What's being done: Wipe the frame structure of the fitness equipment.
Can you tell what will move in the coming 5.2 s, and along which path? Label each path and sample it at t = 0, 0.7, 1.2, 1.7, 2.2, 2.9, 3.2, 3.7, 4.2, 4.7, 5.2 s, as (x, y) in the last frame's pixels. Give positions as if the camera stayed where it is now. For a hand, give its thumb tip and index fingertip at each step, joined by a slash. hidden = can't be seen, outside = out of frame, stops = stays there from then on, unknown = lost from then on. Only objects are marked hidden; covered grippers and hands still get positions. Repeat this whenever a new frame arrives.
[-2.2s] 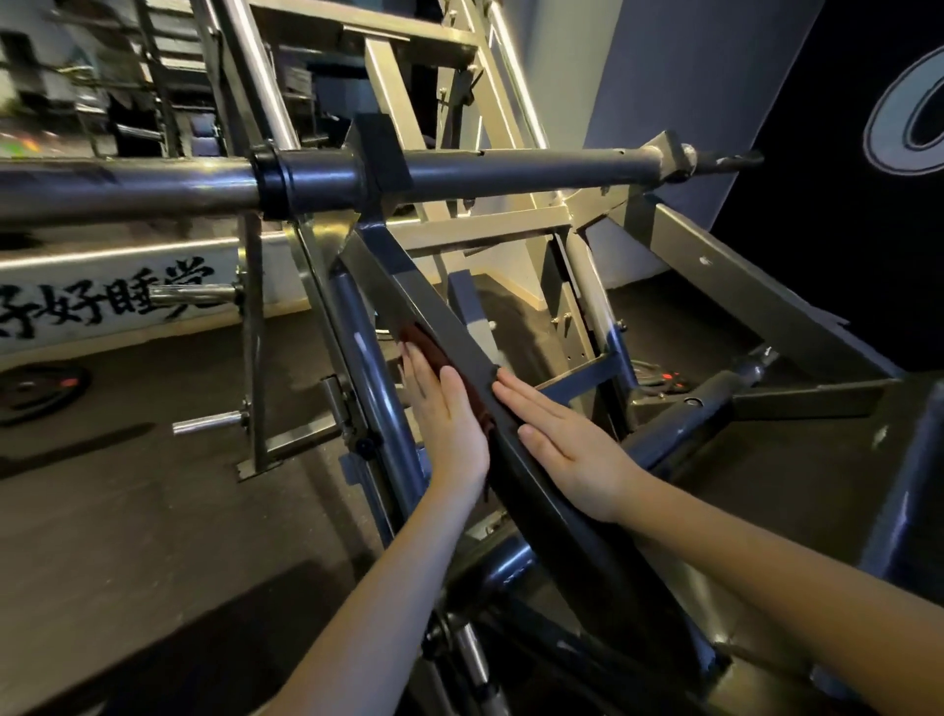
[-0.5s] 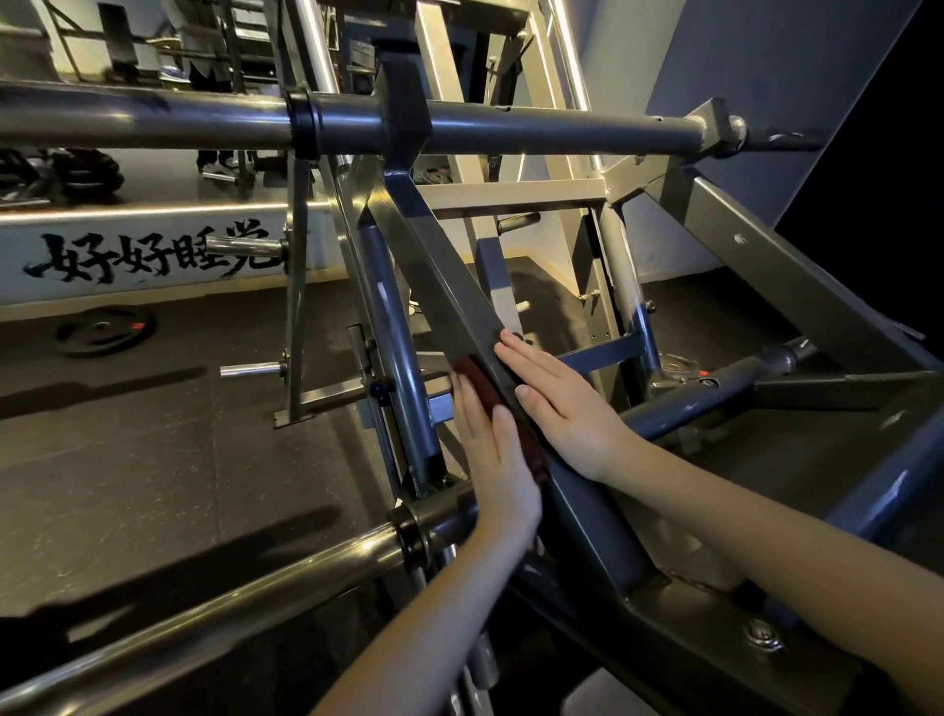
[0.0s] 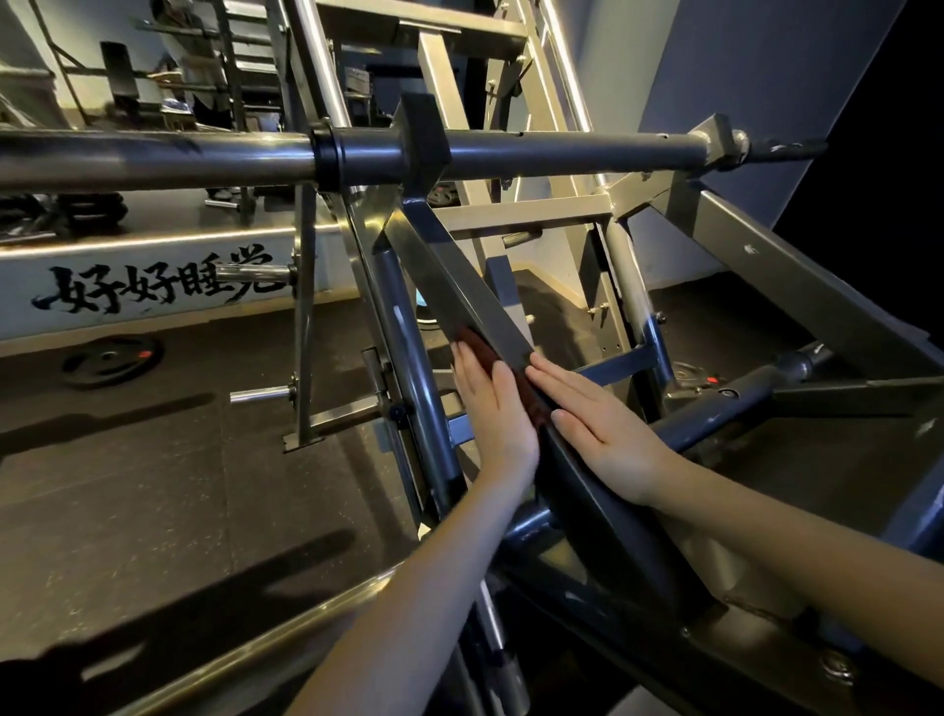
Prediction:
dark red cleaning cloth: (491, 360) (455, 296) (459, 298) (497, 362) (520, 399) (536, 451) (559, 547) (570, 558) (555, 557) (546, 556) (557, 580)
left hand: (499, 360)/(457, 337) (466, 295)/(429, 278) (464, 293)/(427, 274) (511, 363)/(469, 326) (535, 409)/(486, 371) (544, 463)/(539, 443) (575, 551)/(571, 530) (604, 578)/(545, 533) (582, 566)/(532, 529) (571, 575)/(552, 545) (580, 615)/(549, 574)
right hand: (551, 407)/(526, 362) (551, 410)/(526, 363) (551, 411)/(527, 362) (550, 408)/(528, 364) (553, 414)/(530, 365) (607, 495)/(575, 443) (708, 602)/(661, 535) (784, 602)/(751, 542) (793, 588)/(768, 539) (809, 601)/(756, 552) (795, 587)/(758, 556)

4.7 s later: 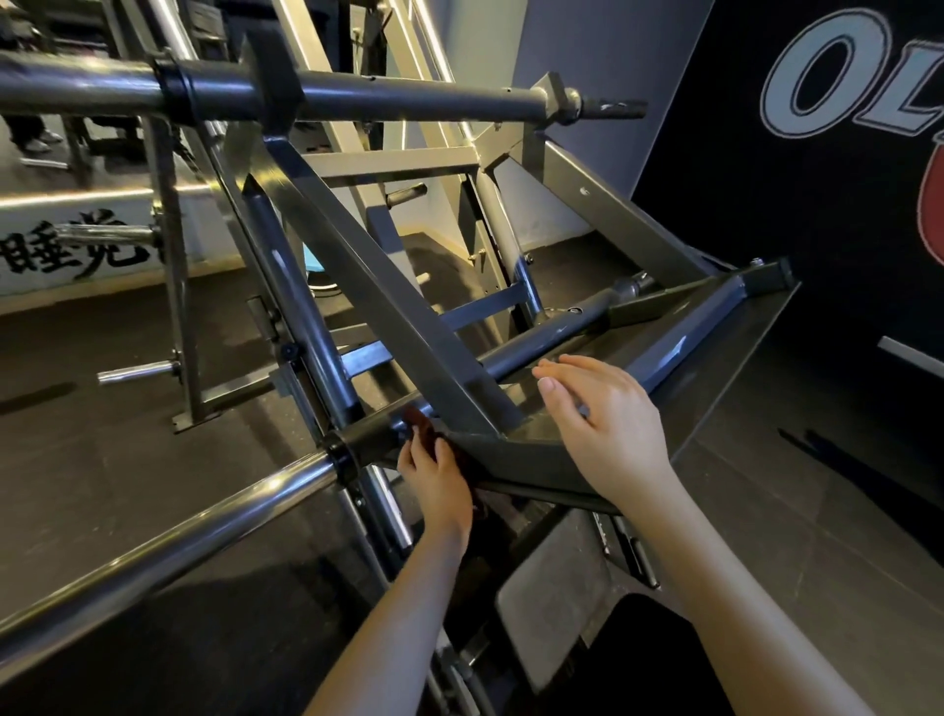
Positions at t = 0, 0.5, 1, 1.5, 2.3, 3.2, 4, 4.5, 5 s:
dark red cleaning cloth: (422, 430) (431, 446) (464, 453) (487, 452) (481, 438) (525, 409) (644, 352) (661, 333) (663, 341)
left hand: (440, 437)/(428, 423) (448, 464)/(427, 445) (477, 473)/(447, 447) (506, 472)/(463, 439) (510, 463)/(458, 424) (525, 444)/(526, 411) (644, 364)/(640, 334) (664, 338)/(659, 317) (664, 342)/(665, 317)
right hand: (549, 375)/(535, 366) (550, 376)/(537, 370) (552, 373)/(539, 371) (562, 365)/(541, 363) (580, 360)/(558, 351) (598, 410)/(592, 373) (673, 363)/(708, 346) (672, 376)/(711, 358) (663, 383)/(702, 358)

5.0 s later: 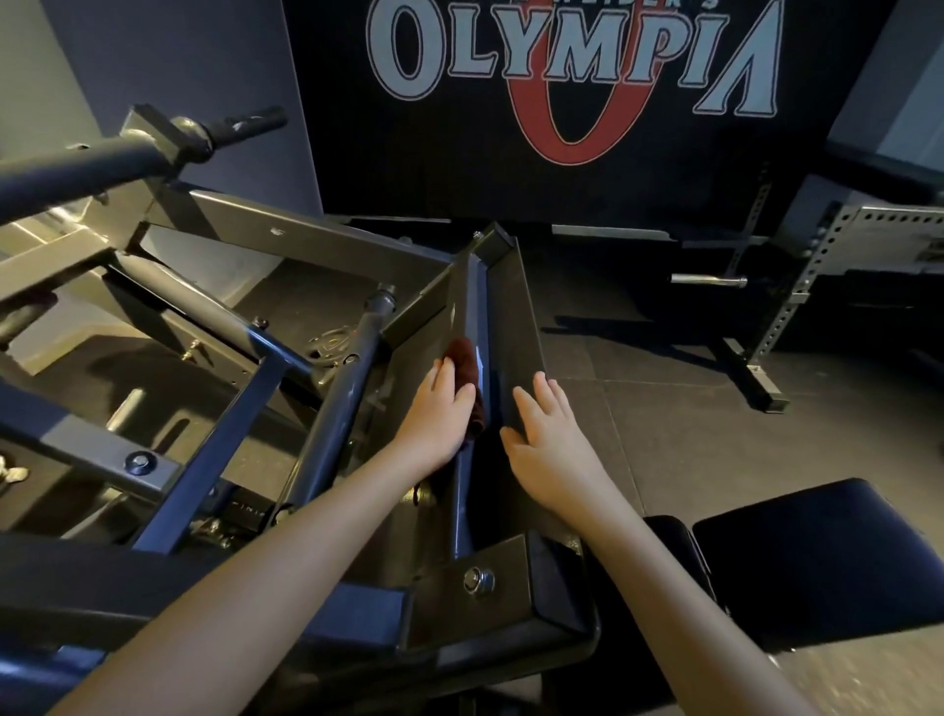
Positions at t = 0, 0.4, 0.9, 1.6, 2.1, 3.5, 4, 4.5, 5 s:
dark red cleaning cloth: (466, 371) (465, 359) (465, 328) (468, 326) (466, 292) (469, 285) (474, 297) (472, 314) (471, 334)
left hand: (470, 374)/(452, 344) (470, 361)/(450, 336) (470, 334)/(454, 314) (469, 330)/(450, 310) (470, 295)/(460, 286) (470, 289)/(460, 269) (477, 305)/(464, 278) (476, 319)/(461, 288) (470, 341)/(458, 309)
right hand: (500, 424)/(514, 373) (505, 425)/(514, 374) (502, 427)/(515, 374) (500, 396)/(513, 347) (499, 348)/(518, 301) (491, 336)/(514, 307) stops

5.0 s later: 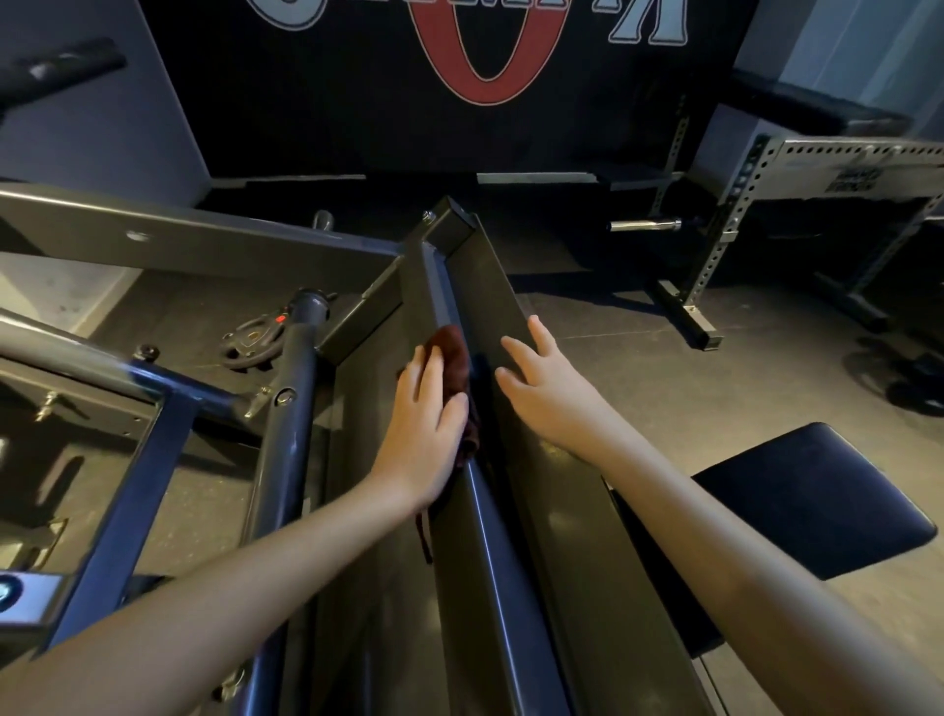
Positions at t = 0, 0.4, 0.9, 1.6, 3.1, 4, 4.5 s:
dark red cleaning cloth: (456, 372) (463, 377) (471, 340) (426, 362) (462, 420) (462, 409) (477, 434)
left hand: (458, 384)/(432, 336) (469, 389)/(438, 340) (479, 354)/(470, 319) (407, 306)/(419, 297) (436, 425)/(431, 340) (432, 424)/(428, 340) (464, 449)/(434, 353)
right hand: (491, 368)/(501, 326) (498, 361)/(502, 320) (507, 356)/(505, 319) (416, 334)/(428, 294) (443, 372)/(447, 378) (455, 372)/(462, 415) (458, 395)/(463, 408)

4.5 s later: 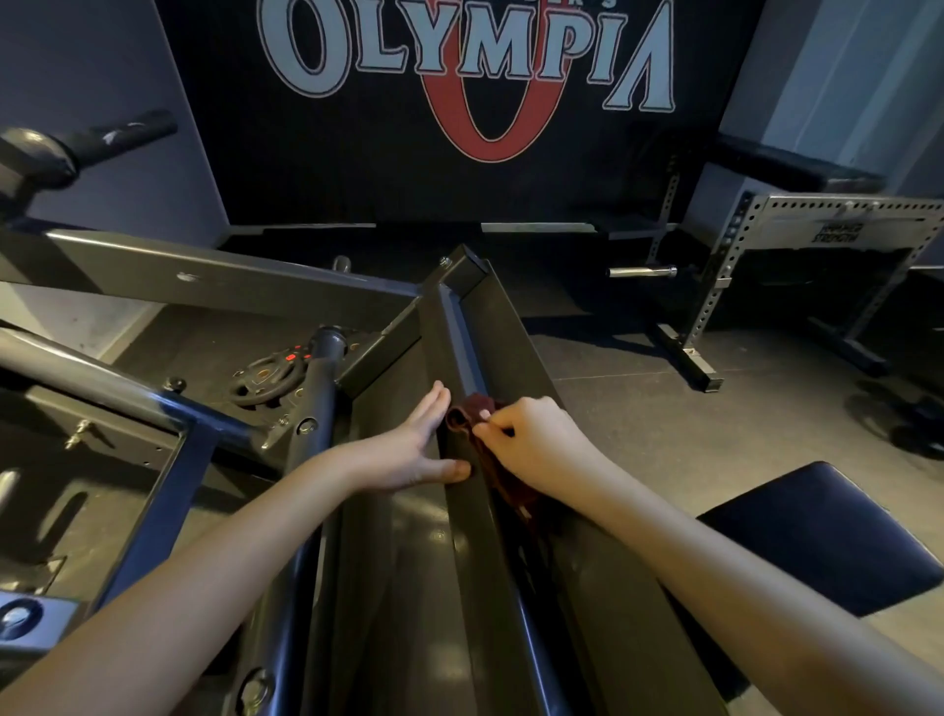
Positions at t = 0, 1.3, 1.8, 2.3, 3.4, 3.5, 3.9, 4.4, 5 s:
dark red cleaning cloth: (494, 458) (508, 497) (498, 473) (484, 434) (461, 346) (458, 338) (471, 400) (493, 458) (492, 465)
left hand: (484, 470)/(453, 384) (472, 469)/(449, 381) (471, 442)/(462, 379) (464, 465)/(451, 382) (469, 468)/(448, 380) (469, 468)/(448, 379) (473, 473)/(452, 380) (460, 474)/(449, 390) (464, 467)/(465, 390)
right hand: (478, 421)/(481, 434) (490, 467)/(489, 476) (488, 443)/(480, 444) (475, 403)/(467, 404) (454, 322)/(452, 326) (451, 317)/(449, 320) (465, 374)/(459, 348) (483, 429)/(470, 402) (481, 433)/(470, 418)

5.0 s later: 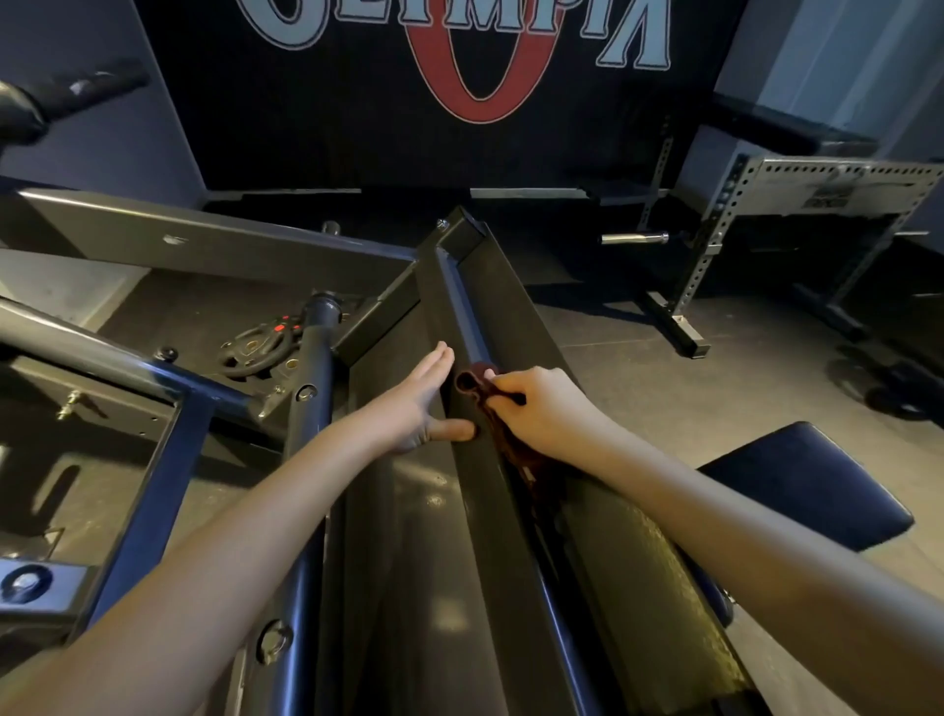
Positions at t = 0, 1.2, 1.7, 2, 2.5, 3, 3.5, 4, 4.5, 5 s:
dark red cleaning cloth: (497, 424) (518, 464) (338, 432) (320, 449) (322, 439) (311, 424) (307, 421) (307, 423) (310, 438) (313, 460)
left hand: (468, 428)/(467, 353) (348, 427)/(347, 404) (281, 474)/(297, 466) (289, 472)/(294, 472) (288, 461)/(289, 451) (286, 440)/(290, 448) (282, 438)/(288, 449) (279, 437)/(285, 451) stops
right hand: (486, 393)/(474, 380) (475, 399)/(475, 401) (326, 390)/(324, 394) (300, 411)/(302, 431) (316, 411)/(326, 405) (310, 411)/(324, 390) (311, 417)/(317, 392) (308, 425)/(323, 395) (310, 452)/(323, 415) (305, 485)/(335, 444)

